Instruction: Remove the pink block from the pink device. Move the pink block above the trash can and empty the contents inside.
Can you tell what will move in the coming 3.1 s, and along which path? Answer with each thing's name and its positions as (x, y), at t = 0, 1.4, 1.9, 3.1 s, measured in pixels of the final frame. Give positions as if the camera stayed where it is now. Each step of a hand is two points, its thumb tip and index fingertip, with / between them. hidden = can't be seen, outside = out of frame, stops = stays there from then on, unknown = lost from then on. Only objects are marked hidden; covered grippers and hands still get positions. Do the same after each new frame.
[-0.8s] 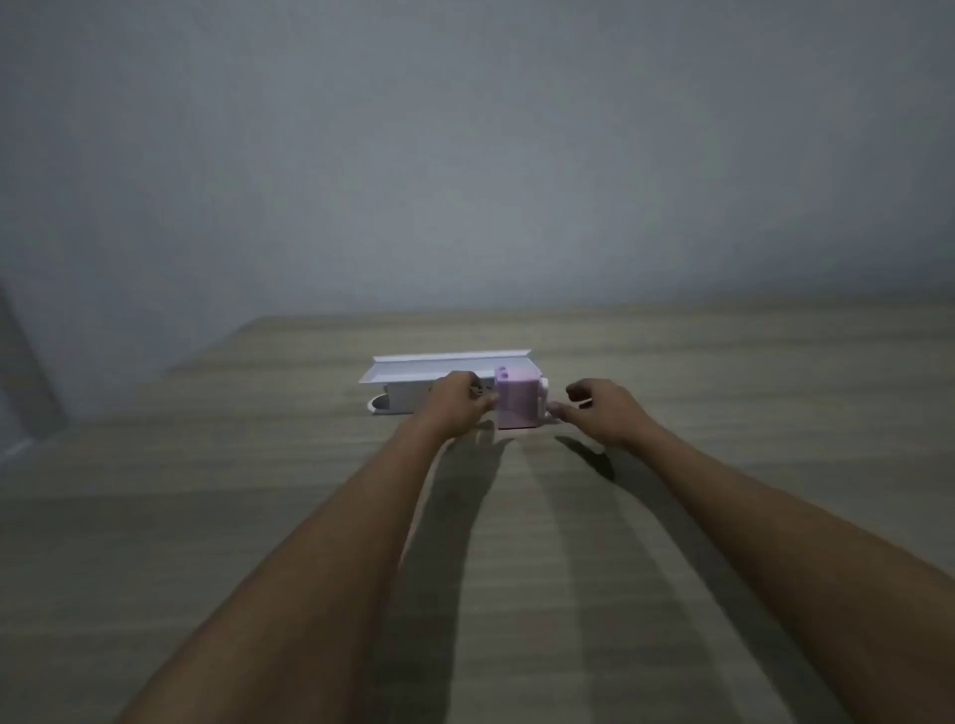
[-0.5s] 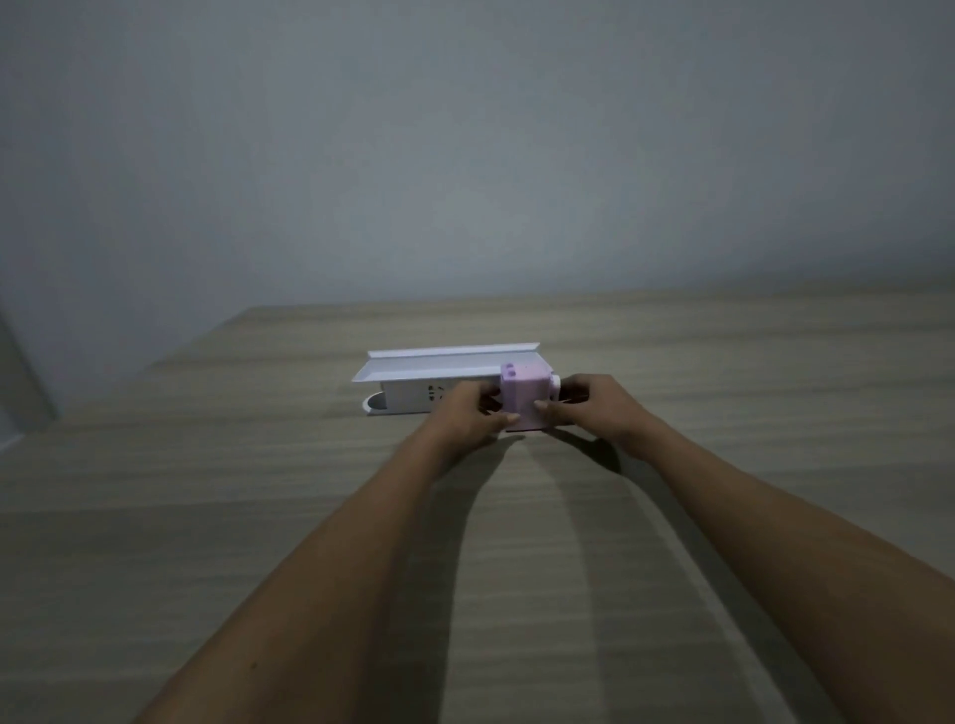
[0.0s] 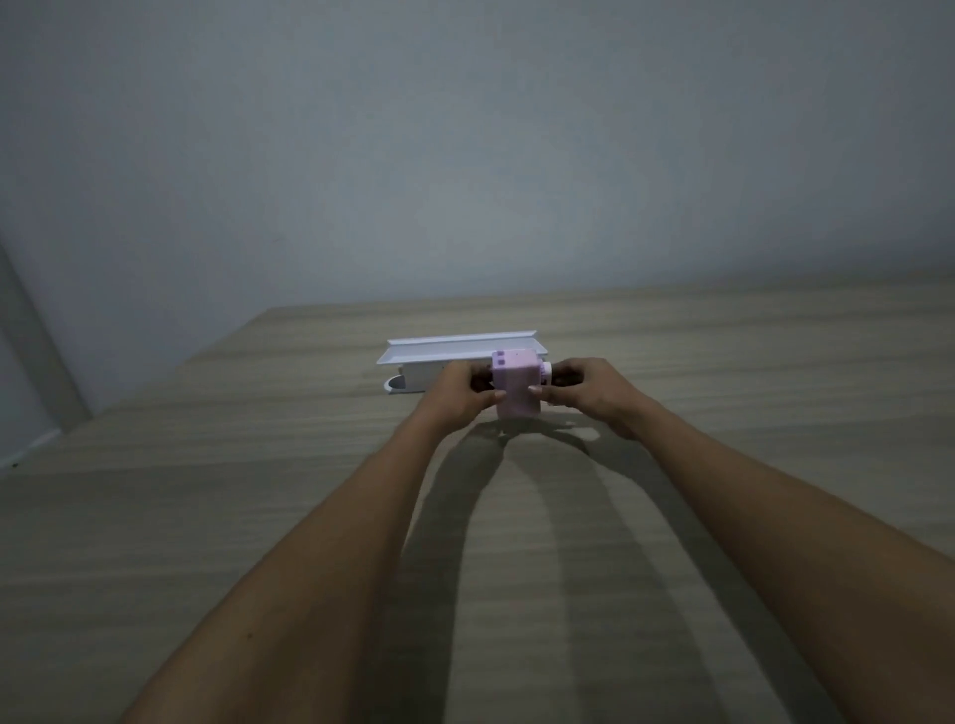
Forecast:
pink pencil sharpener: (518, 382) (542, 511) (547, 515) (556, 522)
translucent pink shavings drawer: hidden hidden (454, 524) outside
left hand: (500, 397)/(501, 386) (533, 558)/(511, 487) (446, 562)/(424, 492) outside
right hand: (539, 398)/(540, 385) (572, 540)/(555, 496) (572, 546)/(558, 501) outside

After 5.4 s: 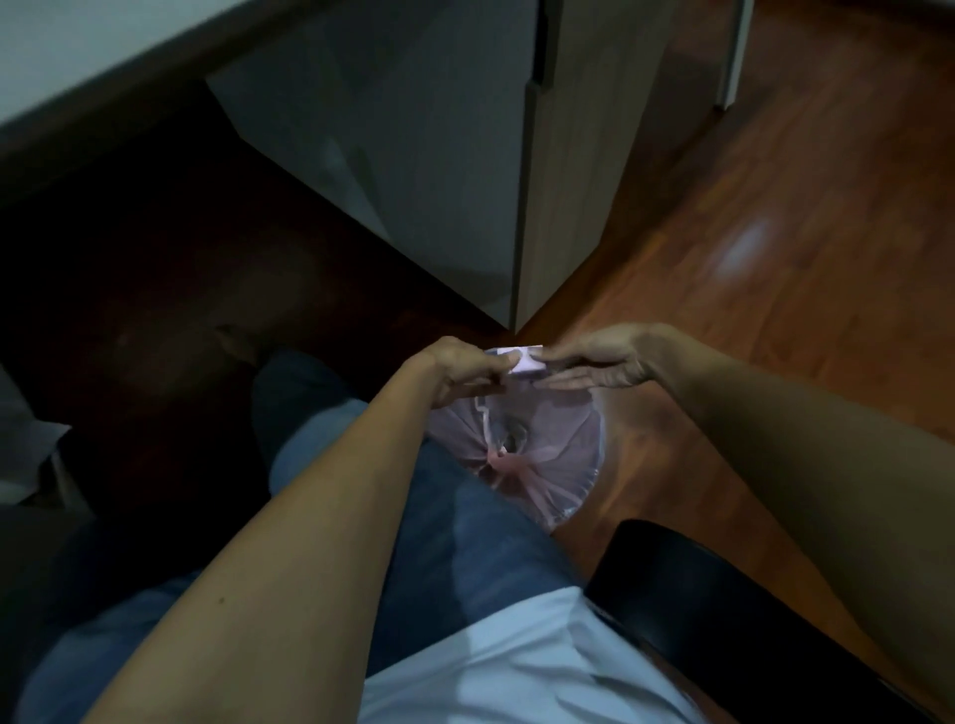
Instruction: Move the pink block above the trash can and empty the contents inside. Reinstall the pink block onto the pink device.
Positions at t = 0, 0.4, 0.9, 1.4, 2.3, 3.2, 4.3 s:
translucent pink shavings drawer: (521, 361) (536, 263) outside outside outside outside hidden
left hand: (520, 364)/(502, 371) (524, 305)/(514, 265) outside unknown
right hand: (543, 363)/(533, 355) (564, 296)/(548, 260) outside outside outside outside outside

